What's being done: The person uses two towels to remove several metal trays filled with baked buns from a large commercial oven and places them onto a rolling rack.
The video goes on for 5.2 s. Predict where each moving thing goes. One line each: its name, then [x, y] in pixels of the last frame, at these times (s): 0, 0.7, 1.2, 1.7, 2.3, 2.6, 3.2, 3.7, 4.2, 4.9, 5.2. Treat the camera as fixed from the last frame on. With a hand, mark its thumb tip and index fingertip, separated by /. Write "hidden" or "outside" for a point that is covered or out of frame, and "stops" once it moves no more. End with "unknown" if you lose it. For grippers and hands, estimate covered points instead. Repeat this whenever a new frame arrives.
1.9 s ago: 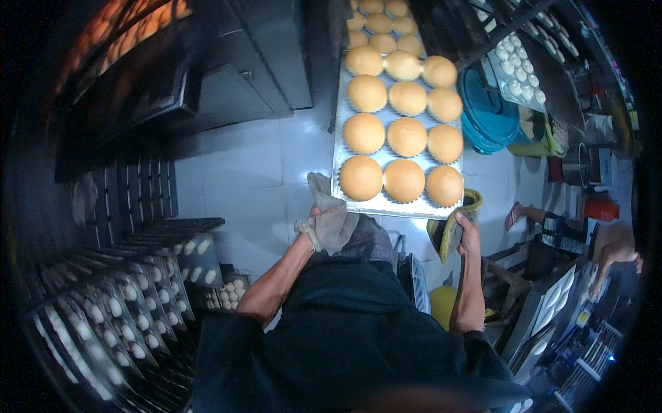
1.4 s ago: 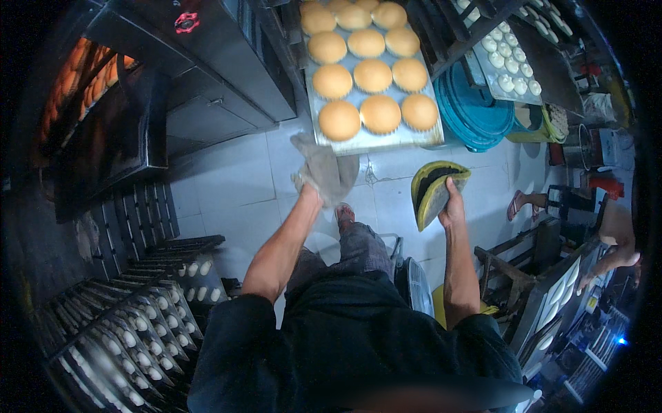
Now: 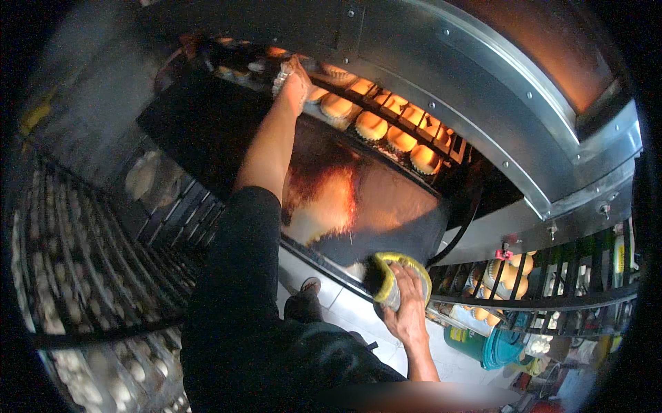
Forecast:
grey cloth towel: [287, 77] [286, 143] [289, 348] outside outside outside [429, 377] [458, 337] [412, 366] [210, 169] [217, 76]
yellow-edged grey pot holder towel: [398, 279] [411, 279] [431, 325] [435, 404] [467, 404] [475, 391] [482, 371] [461, 395] [450, 379] [383, 261] [378, 259]
metal tray of baked buns: [333, 95] [309, 90] [329, 267] outside [457, 391] [468, 378] [482, 334] [504, 298] [498, 313] stops
worn dark metal tray of baked buns: hidden hidden hidden hidden hidden hidden hidden hidden hidden [222, 84] [238, 67]
left hand: [298, 94]/[296, 82] [319, 136]/[306, 118] [265, 324]/[275, 311] outside outside [419, 407]/[419, 404] [435, 371]/[436, 363] [468, 337]/[468, 333] [419, 367]/[423, 362] [232, 161]/[223, 150] [240, 66]/[234, 66]
right hand: [388, 305]/[394, 267] [406, 290]/[404, 279] [449, 311]/[432, 305] [431, 405]/[428, 393] [466, 402]/[466, 395] [474, 388]/[474, 381] [487, 366]/[484, 362] [468, 391]/[464, 388] [457, 377]/[452, 366] [370, 272]/[373, 239] [373, 255]/[386, 239]

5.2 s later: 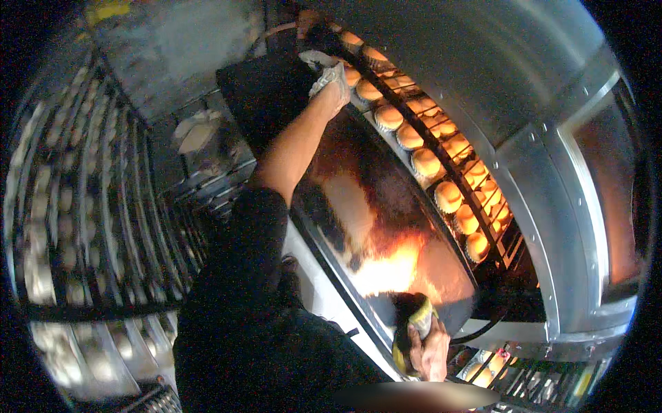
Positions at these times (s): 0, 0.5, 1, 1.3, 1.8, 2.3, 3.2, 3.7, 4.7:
grey cloth towel: [329, 78] [362, 66] [281, 141] [258, 256] [259, 381] outside outside outside outside
yellow-edged grey pot holder towel: [414, 330] [401, 330] [541, 366] hidden hidden outside outside outside outside
worn dark metal tray of baked buns: [359, 83] [389, 93] [328, 96] [329, 180] [315, 346] outside outside outside [506, 378]
left hand: [358, 81]/[350, 77] [378, 78]/[371, 74] [322, 144]/[319, 117] [262, 224]/[287, 211] [257, 362]/[282, 356] outside outside outside outside
right hand: [412, 327]/[427, 315] [402, 332]/[426, 322] [538, 374]/[564, 356] unknown

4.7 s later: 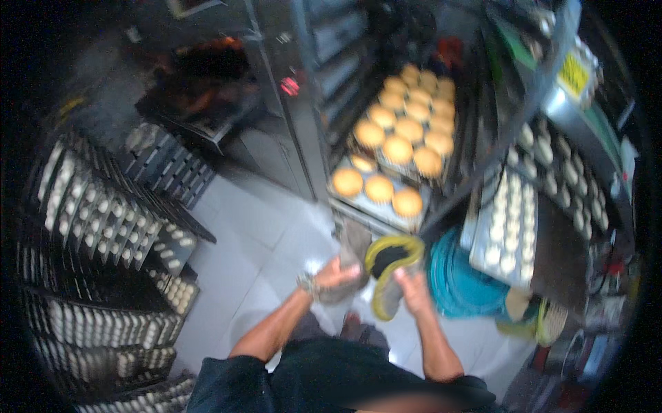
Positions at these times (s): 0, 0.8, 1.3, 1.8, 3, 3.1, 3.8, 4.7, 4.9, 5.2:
grey cloth towel: [343, 268] [210, 246] [206, 252] [188, 236] [164, 214] [161, 216] [98, 222] [171, 213] [163, 224] [152, 217]
yellow-edged grey pot holder towel: [393, 271] [223, 215] [213, 217] [194, 197] [212, 172] [209, 163] [197, 109] [179, 169] [174, 184] [172, 191]
left hand: [356, 271]/[359, 262] [211, 228]/[218, 222] [205, 230]/[215, 225] [185, 212]/[201, 199] [156, 204]/[166, 196] [153, 207]/[163, 198] [118, 217]/[108, 195] [161, 199]/[168, 190] [162, 200]/[167, 191] [165, 197]/[165, 178]
right hand: [394, 272]/[393, 263] outside outside [222, 12]/[236, 10] [215, 150]/[216, 153] [210, 145]/[213, 146] [206, 128]/[208, 118] [189, 145]/[186, 150] [187, 162]/[186, 163] [174, 184]/[183, 186]

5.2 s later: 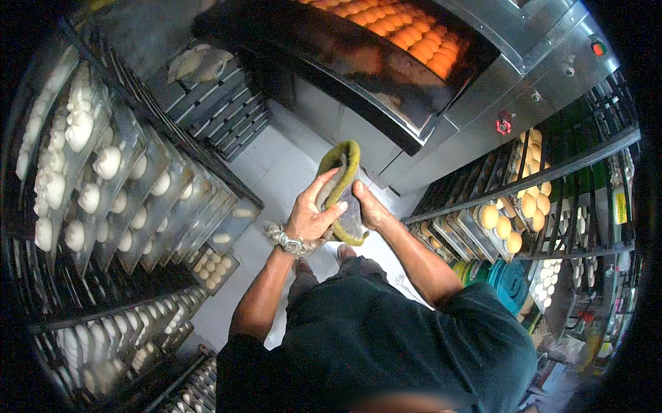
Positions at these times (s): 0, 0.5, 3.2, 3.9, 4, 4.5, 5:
grey cloth towel: [305, 232] [256, 232] [331, 2] [333, 11] [340, 14] [296, 17] [254, 98]
yellow-edged grey pot holder towel: [342, 192] [392, 146] [603, 148] [511, 104] [507, 101] [469, 101] [379, 149]
worn dark metal tray of baked buns: hidden hidden [356, 4] [357, 8] [363, 9] [329, 1] [289, 41]
left hand: [345, 207]/[339, 172] [230, 214]/[253, 196] outside [338, 4]/[343, 6] [344, 5]/[350, 6] outside [249, 74]/[271, 58]
right hand: [354, 185]/[333, 176] [394, 147]/[387, 136] [607, 145]/[618, 134] [507, 98]/[526, 106] [501, 99]/[522, 103] [462, 105]/[479, 97] [385, 133]/[374, 138]

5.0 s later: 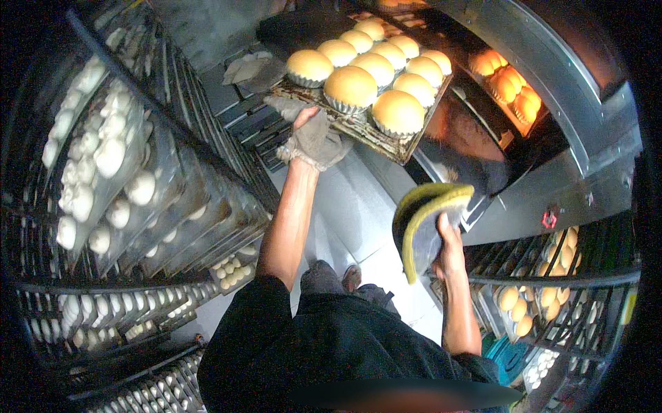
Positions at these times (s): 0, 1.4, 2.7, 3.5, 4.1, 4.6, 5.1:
grey cloth towel: [313, 137] [384, 393] [480, 329] [461, 148] [475, 91] [447, 109] [369, 250]
yellow-edged grey pot holder towel: [429, 227] outside [450, 407] [462, 354] [453, 348] [467, 329] [466, 317]
worn dark metal tray of baked buns: [364, 83] [467, 384] [535, 314] [542, 304] stops
metal tray of baked buns: [507, 88] [507, 88] [507, 88] [507, 88] [501, 93] [495, 100] [458, 185]
left hand: [312, 108]/[340, 96] [396, 383]/[404, 381] [493, 320]/[495, 326] [471, 155]/[474, 148] [474, 94]/[482, 88] [465, 120]/[465, 110] [381, 212]/[401, 214]
right hand: [440, 216]/[427, 210] [451, 412]/[453, 400] [463, 406]/[461, 400] [473, 354]/[469, 347] [465, 347]/[461, 343] [477, 329]/[474, 319] [485, 316]/[475, 301]

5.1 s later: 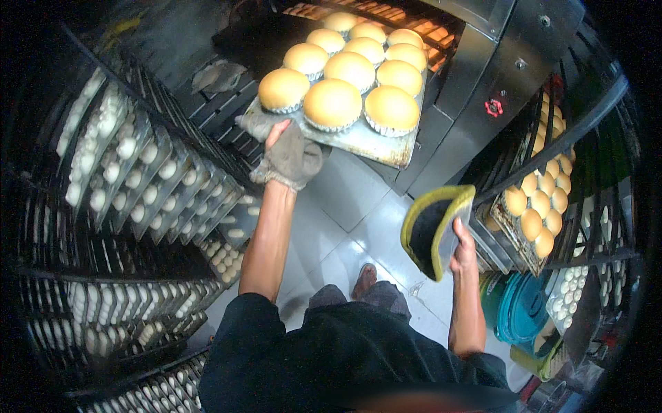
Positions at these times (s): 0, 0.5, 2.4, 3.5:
grey cloth towel: [287, 155] [257, 311] [493, 253] [269, 38]
yellow-edged grey pot holder towel: [437, 229] [421, 290] [481, 318] [367, 93]
metal tray of baked buns: [346, 83] [334, 230] [553, 177] [553, 177]
left hand: [286, 121]/[302, 117] [251, 279]/[277, 276] [484, 237]/[502, 237] [281, 31]/[281, 23]
right hand: [456, 220]/[443, 211] [423, 281]/[411, 264] [495, 317]/[489, 308] [362, 91]/[377, 78]

